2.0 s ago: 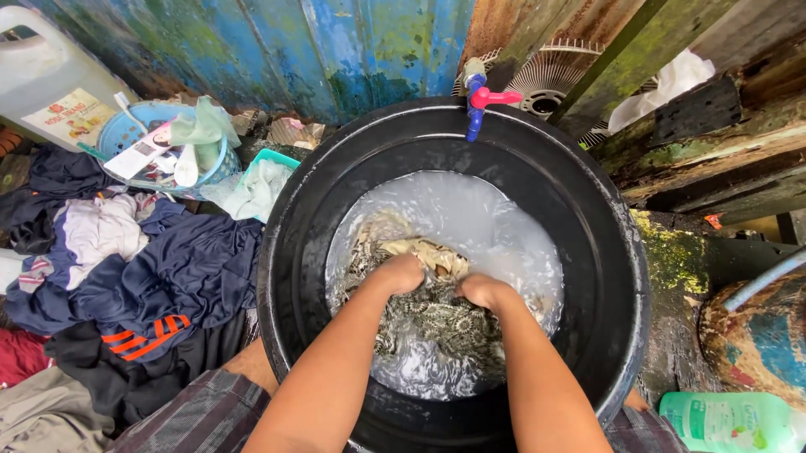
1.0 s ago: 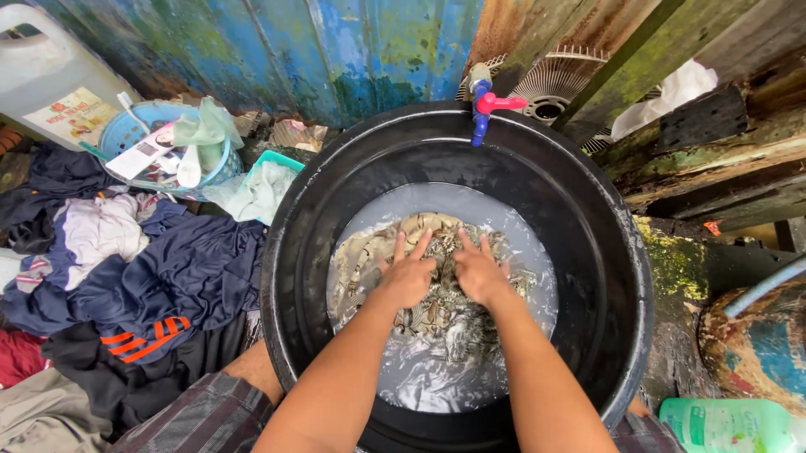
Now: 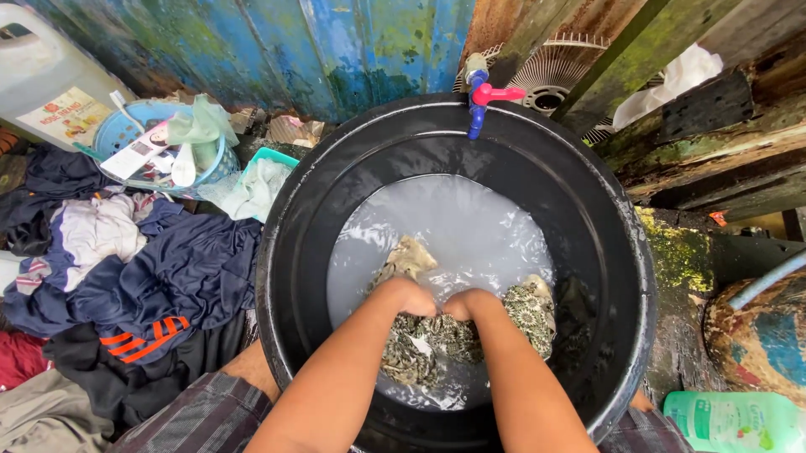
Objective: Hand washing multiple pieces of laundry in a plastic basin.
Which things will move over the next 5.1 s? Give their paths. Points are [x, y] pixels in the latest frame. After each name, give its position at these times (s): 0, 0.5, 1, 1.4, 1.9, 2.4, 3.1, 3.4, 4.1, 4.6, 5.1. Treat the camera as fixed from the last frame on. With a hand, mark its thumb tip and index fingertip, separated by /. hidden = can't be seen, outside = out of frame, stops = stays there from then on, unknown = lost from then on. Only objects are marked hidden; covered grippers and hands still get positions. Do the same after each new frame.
green floral patterned garment: [441, 330] [441, 307] [439, 326] [444, 314] [449, 303] [441, 320] [447, 277] [440, 275] [443, 302] [445, 291] [484, 351]
left hand: [427, 307]/[427, 301] [394, 237]/[395, 227] [396, 263]/[400, 231] [448, 268]/[439, 264] [418, 277]/[424, 233] [397, 294]/[409, 274] [419, 233]/[401, 238] [399, 204]/[396, 203] [410, 273]/[408, 265] [423, 209]/[419, 206] [559, 200]/outside
right hand: [449, 304]/[455, 298] [484, 248]/[488, 248] [475, 278]/[465, 272] [489, 242]/[481, 231] [492, 237]/[495, 224] [483, 300]/[479, 291] [501, 220]/[504, 204] [489, 240]/[488, 215] [484, 261]/[487, 251] [488, 269]/[503, 221] [593, 176]/[577, 122]

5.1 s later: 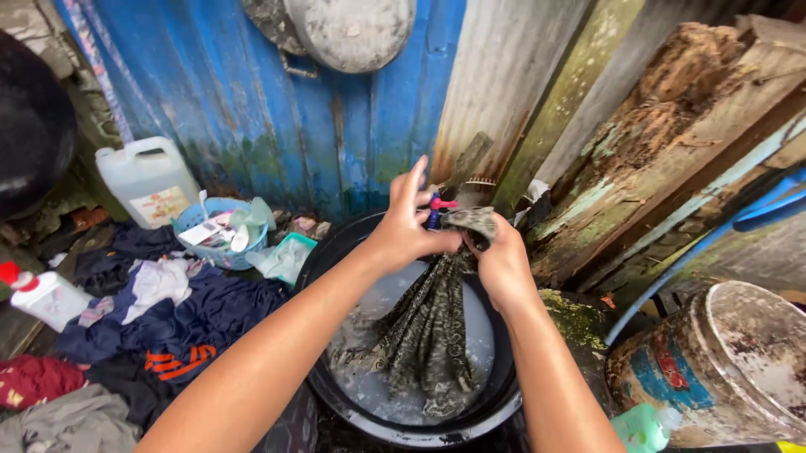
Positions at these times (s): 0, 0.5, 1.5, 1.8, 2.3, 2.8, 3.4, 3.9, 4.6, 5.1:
green floral patterned garment: [428, 321] [471, 249] [445, 269] [434, 267] [456, 268] [439, 265] [442, 294] [431, 306] [434, 288] [460, 277]
left hand: [455, 241]/[431, 171] [449, 311]/[446, 288] [435, 250]/[458, 205] [374, 248]/[379, 214] [439, 331]/[419, 232] [441, 299]/[427, 259] [415, 296]/[437, 259] [424, 315]/[422, 287] [403, 286]/[408, 257] [450, 276]/[447, 239]
right hand: [469, 234]/[460, 213] [530, 199]/[524, 196] [405, 328]/[412, 284] [463, 279]/[463, 248] [479, 268]/[485, 240] [464, 267]/[465, 232] [444, 327]/[437, 302] [453, 325]/[456, 299] [460, 310]/[464, 285] [467, 314]/[442, 293]

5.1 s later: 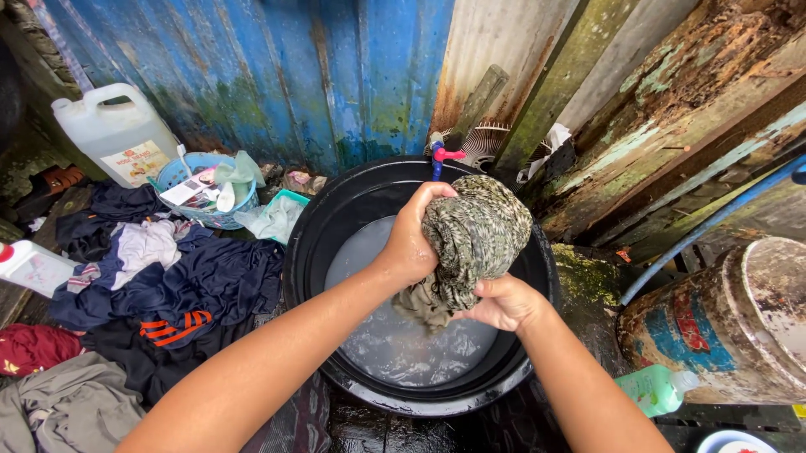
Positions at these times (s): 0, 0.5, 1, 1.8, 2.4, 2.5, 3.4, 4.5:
green floral patterned garment: [469, 242] [457, 226] [447, 238] [435, 242] [414, 244] [400, 229] outside outside
left hand: [457, 241]/[454, 198] [375, 207]/[426, 163] [426, 202]/[435, 198] [418, 206]/[433, 206] [399, 210]/[402, 208] [383, 194]/[382, 186] unknown
right hand: [475, 284]/[447, 257] [469, 267]/[467, 209] [456, 272]/[456, 210] [449, 289]/[436, 223] [424, 299]/[431, 241] [412, 290]/[433, 241] outside [415, 311]/[404, 274]

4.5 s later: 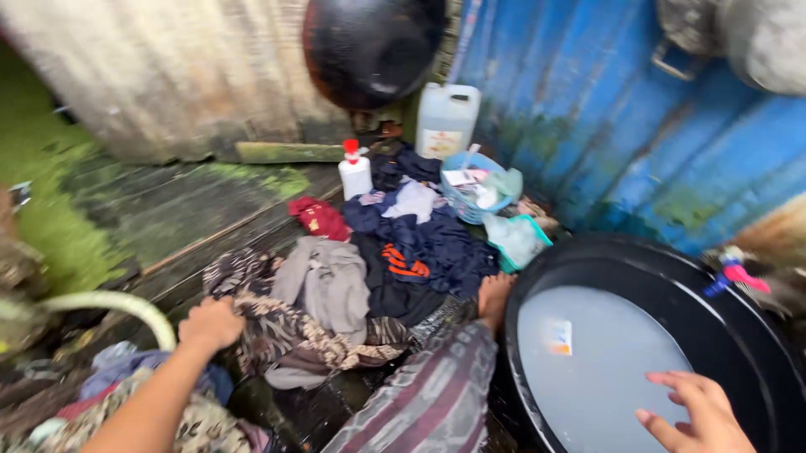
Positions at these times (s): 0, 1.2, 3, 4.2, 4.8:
brown batik patterned garment: [302, 333] [292, 326] outside [655, 407] [642, 410]
left hand: [245, 317]/[229, 302] [278, 315]/[254, 293] outside [595, 403]/[651, 371] [593, 388]/[638, 377]
right hand: [643, 417]/[653, 376] outside/[654, 441] outside outside outside/[667, 430]

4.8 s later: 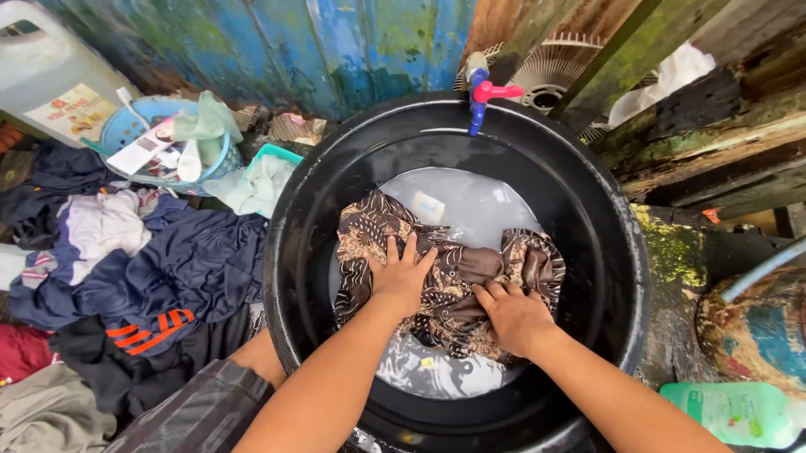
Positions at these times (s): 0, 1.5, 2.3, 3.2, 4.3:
brown batik patterned garment: [451, 283] [461, 295] [459, 312] [457, 300] [457, 333]
left hand: [404, 298]/[435, 250] [403, 310]/[437, 278] [414, 316]/[439, 306] [418, 324]/[433, 264] [455, 302]/[436, 302]
right hand: [490, 339]/[477, 283] [513, 344]/[480, 298] [510, 342]/[483, 325] [522, 272]/[531, 272] [509, 338]/[478, 308]

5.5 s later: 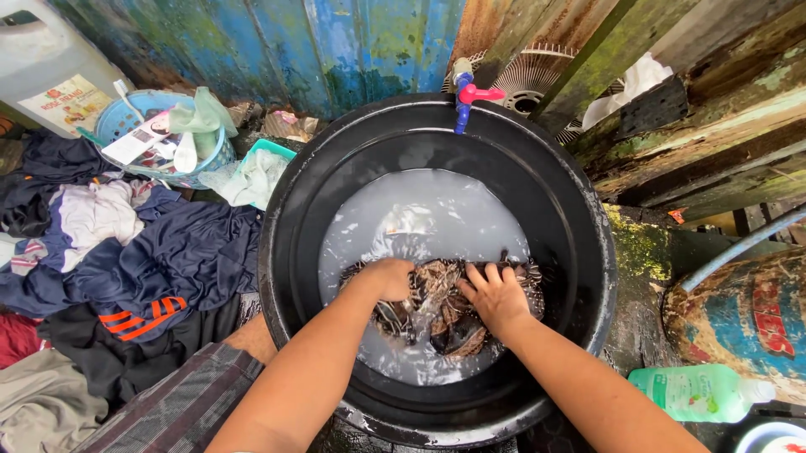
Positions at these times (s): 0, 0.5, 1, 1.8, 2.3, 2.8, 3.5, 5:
brown batik patterned garment: [441, 302] [442, 290] [445, 280] [441, 278] [431, 277] [429, 274] [442, 259] [435, 294]
left hand: [397, 287]/[412, 267] [397, 262]/[410, 246] [399, 241]/[422, 233] [415, 276]/[415, 275] [413, 359]/[400, 351] [391, 323]/[387, 316] [420, 246]/[421, 249] [438, 308]/[426, 233]
right hand: [485, 304]/[459, 277] [496, 299]/[471, 262] [506, 290]/[485, 255] [505, 298]/[486, 258] [503, 298]/[487, 262] [503, 299]/[486, 262] [468, 327]/[461, 248] [450, 344]/[434, 282]

